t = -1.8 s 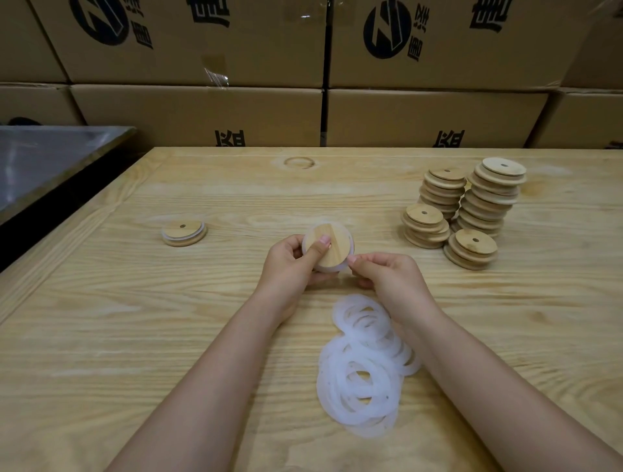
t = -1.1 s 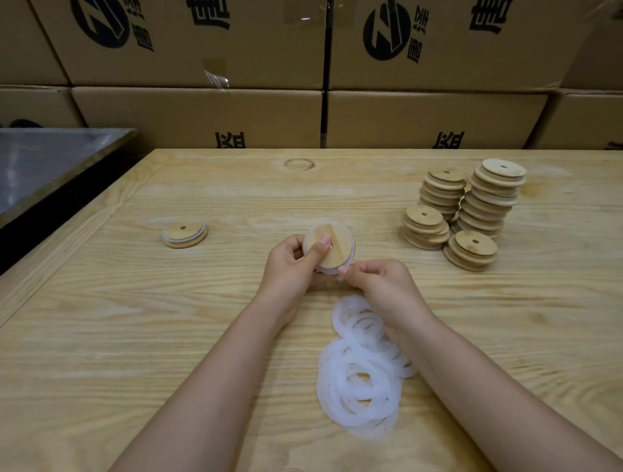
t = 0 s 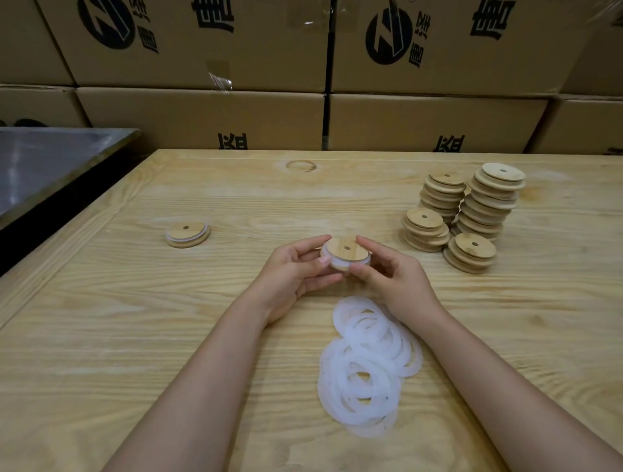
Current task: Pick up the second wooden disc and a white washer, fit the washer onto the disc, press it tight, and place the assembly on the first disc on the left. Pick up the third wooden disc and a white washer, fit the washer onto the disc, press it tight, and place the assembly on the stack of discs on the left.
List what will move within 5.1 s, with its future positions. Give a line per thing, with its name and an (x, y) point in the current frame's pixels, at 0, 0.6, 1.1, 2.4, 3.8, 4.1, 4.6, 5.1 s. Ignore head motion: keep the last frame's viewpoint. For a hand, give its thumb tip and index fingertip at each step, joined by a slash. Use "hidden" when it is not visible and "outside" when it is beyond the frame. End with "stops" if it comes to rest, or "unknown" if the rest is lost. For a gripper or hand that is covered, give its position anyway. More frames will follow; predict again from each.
round wooden disc with hole: (347, 252) (346, 252) (339, 254) (344, 253) (179, 225) (184, 223) stops
translucent white washer ring: (346, 256) (345, 251) (341, 252) (343, 255) (179, 226) (184, 225) stops
round wooden disc with hole: (473, 247) (473, 247) (473, 247) (473, 247) (473, 247) (473, 247) (471, 245) (475, 228)
left hand: (329, 260)/(335, 239) (334, 248)/(333, 240) (354, 262)/(329, 249) (341, 269)/(332, 237) (185, 237)/(164, 226) (177, 236)/(165, 227) (152, 231)/(147, 221) (228, 223)/(241, 215)
right hand: (352, 267)/(353, 232) (362, 252)/(359, 238) (367, 250)/(365, 255) (357, 268)/(357, 242) (370, 255)/(360, 249) (370, 255)/(360, 250) (447, 241)/(471, 223) (453, 229)/(474, 219)

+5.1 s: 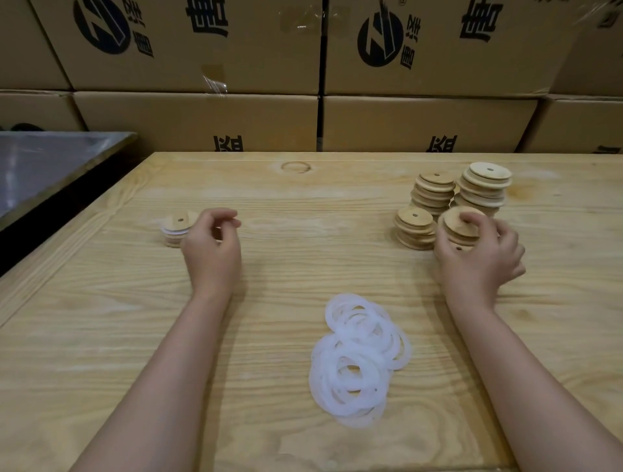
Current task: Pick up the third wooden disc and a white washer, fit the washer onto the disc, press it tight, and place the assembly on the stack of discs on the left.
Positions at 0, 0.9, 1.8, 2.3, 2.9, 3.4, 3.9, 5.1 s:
round wooden disc with hole: (461, 225) (328, 258) (338, 260) (344, 263) (342, 261) (343, 257) stops
translucent white washer ring: hidden (346, 313) (346, 271) (345, 264) (343, 260) (344, 256) stops
left hand: (222, 224)/(235, 215) (318, 252)/(318, 239) (328, 257)/(327, 235) (333, 255)/(328, 253) (326, 247)/(324, 249) (327, 247)/(326, 247) (326, 245)/(325, 246) (323, 246)/(321, 248)
right hand: (441, 227)/(463, 217) (342, 312)/(348, 299) (351, 254)/(358, 256) (355, 248)/(359, 246) (355, 245)/(355, 247) (358, 244)/(361, 248) (359, 245)/(361, 248) (360, 249)/(362, 253)

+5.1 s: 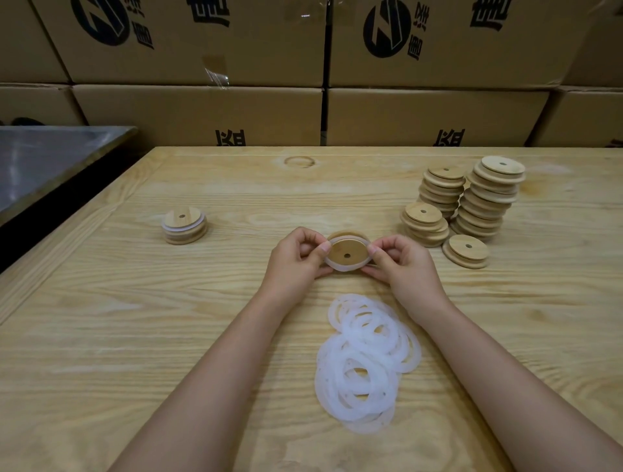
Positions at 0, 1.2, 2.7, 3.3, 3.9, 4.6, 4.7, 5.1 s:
round wooden disc with hole: (348, 251) (340, 249) (333, 233) (338, 236) (336, 234) (341, 242) (338, 242) (331, 239)
translucent white washer ring: (348, 253) (340, 250) (333, 236) (339, 239) (336, 237) (341, 245) (338, 244) (331, 240)
left hand: (328, 243)/(326, 245) (332, 246)/(319, 239) (319, 235)/(316, 228) (326, 240)/(322, 233) (323, 236)/(322, 235) (345, 238)/(337, 239) (337, 231)/(335, 240) (323, 223)/(325, 238)
right hand: (367, 247)/(368, 250) (358, 249)/(362, 251) (353, 250)/(357, 256) (353, 252)/(352, 257) (349, 252)/(351, 259) (362, 250)/(357, 255) (361, 250)/(356, 255) (355, 248)/(352, 255)

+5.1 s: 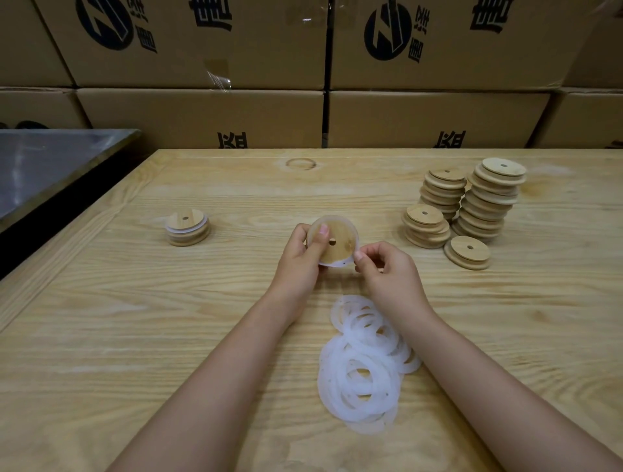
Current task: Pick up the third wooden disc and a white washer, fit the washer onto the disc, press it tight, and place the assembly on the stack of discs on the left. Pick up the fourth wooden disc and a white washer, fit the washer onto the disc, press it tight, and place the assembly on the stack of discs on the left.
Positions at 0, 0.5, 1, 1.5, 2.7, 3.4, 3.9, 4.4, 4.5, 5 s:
round wooden disc with hole: (333, 240) (336, 241) (333, 242) (335, 248) (220, 199) (182, 214) stops
translucent white washer ring: (333, 241) (336, 243) (333, 243) (335, 247) (220, 199) (182, 215) stops
round wooden disc with hole: (467, 252) (467, 252) (467, 252) (467, 252) (467, 252) (467, 252) (466, 254) (464, 256) (462, 258) (358, 262)
left hand: (325, 224)/(327, 239) (326, 228)/(330, 232) (328, 232)/(325, 235) (327, 237)/(328, 231) (216, 211)/(190, 192) (167, 218)/(153, 209) (179, 207)/(183, 200) (248, 226)/(257, 222) (262, 227)/(272, 226) (347, 255)/(351, 255)
right hand: (357, 250)/(354, 256) (349, 253)/(347, 265) (355, 250)/(351, 258) (354, 247)/(360, 248) (357, 257)/(350, 250) (357, 258)/(347, 253) (427, 234)/(434, 220) (446, 254)/(466, 252) (438, 251)/(460, 251) (334, 280)/(355, 240)

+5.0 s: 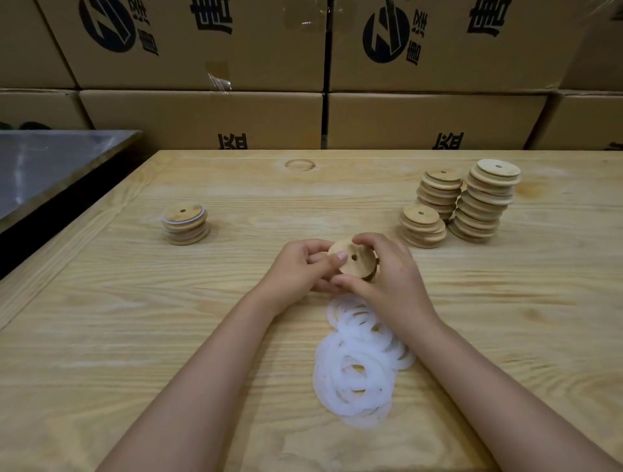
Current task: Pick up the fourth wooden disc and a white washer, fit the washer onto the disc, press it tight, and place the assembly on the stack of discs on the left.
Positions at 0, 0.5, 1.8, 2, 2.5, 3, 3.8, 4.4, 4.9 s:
round wooden disc with hole: (353, 260) (339, 255) (350, 255) (351, 255) (351, 255) (350, 256) (346, 253) (343, 251) (338, 245)
translucent white washer ring: hidden (368, 318) (350, 261) (352, 258) (351, 256) (350, 257) (346, 256) (344, 253) (339, 247)
left hand: (344, 254)/(347, 254) (330, 252)/(333, 241) (342, 249)/(333, 248) (339, 249)/(333, 249) (341, 245)/(339, 247) (333, 247)/(336, 249) (325, 244)/(327, 247) (333, 248)/(329, 236) (326, 241)/(328, 236)
right hand: (331, 278)/(351, 239) (344, 319)/(351, 307) (355, 245)/(359, 244) (361, 242)/(364, 240) (363, 242)/(363, 243) (366, 243)/(364, 244) (367, 248)/(367, 250) (364, 249)/(363, 250) (361, 248)/(359, 253)

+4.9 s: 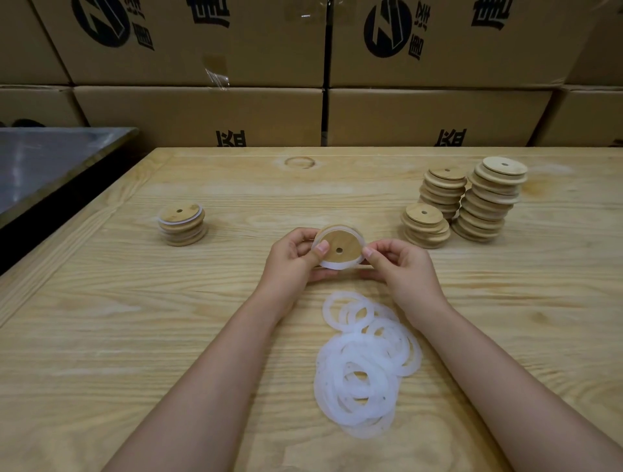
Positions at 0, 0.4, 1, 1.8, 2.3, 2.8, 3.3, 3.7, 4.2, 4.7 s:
round wooden disc with hole: (340, 247) (337, 245) (336, 240) (335, 232) (339, 234) (340, 233) (343, 231) stops
translucent white washer ring: (340, 248) (337, 246) (336, 240) (335, 232) (339, 234) (340, 234) (343, 232) stops
right hand: (362, 249)/(361, 254) (355, 256)/(356, 260) (356, 252)/(353, 257) (350, 250)/(347, 258) (357, 254)/(354, 257) (361, 251)/(355, 254) (357, 248)/(353, 257) (357, 247)/(354, 253) (353, 251)/(348, 258) (347, 254)/(345, 267)

